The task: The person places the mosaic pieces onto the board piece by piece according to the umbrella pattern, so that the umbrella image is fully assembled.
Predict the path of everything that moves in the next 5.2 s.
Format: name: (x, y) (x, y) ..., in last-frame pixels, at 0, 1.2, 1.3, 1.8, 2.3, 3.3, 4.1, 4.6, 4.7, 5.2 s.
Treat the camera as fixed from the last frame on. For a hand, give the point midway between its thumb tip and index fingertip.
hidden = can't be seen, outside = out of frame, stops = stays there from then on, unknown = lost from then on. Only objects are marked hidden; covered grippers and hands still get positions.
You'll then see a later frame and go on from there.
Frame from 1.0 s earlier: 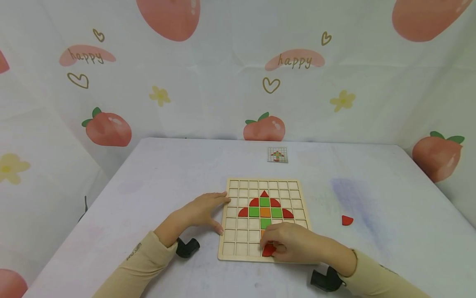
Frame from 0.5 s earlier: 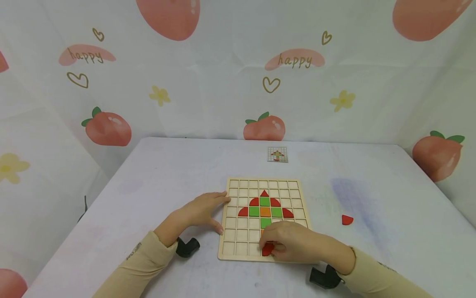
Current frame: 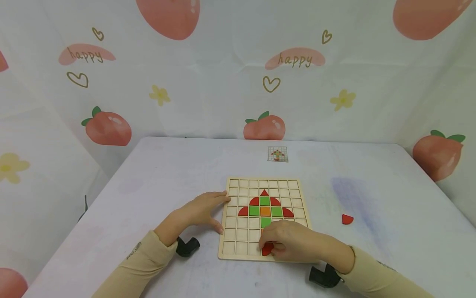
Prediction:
red quarter-circle mosaic piece: (347, 219) (347, 219) (347, 219) (347, 219) (347, 219) (346, 218) (344, 217) (317, 214) (310, 215) (279, 227)
right hand: (265, 254) (263, 255) (263, 255) (268, 246) (313, 211) (343, 222) (342, 219) (316, 219) (309, 220) (278, 233)

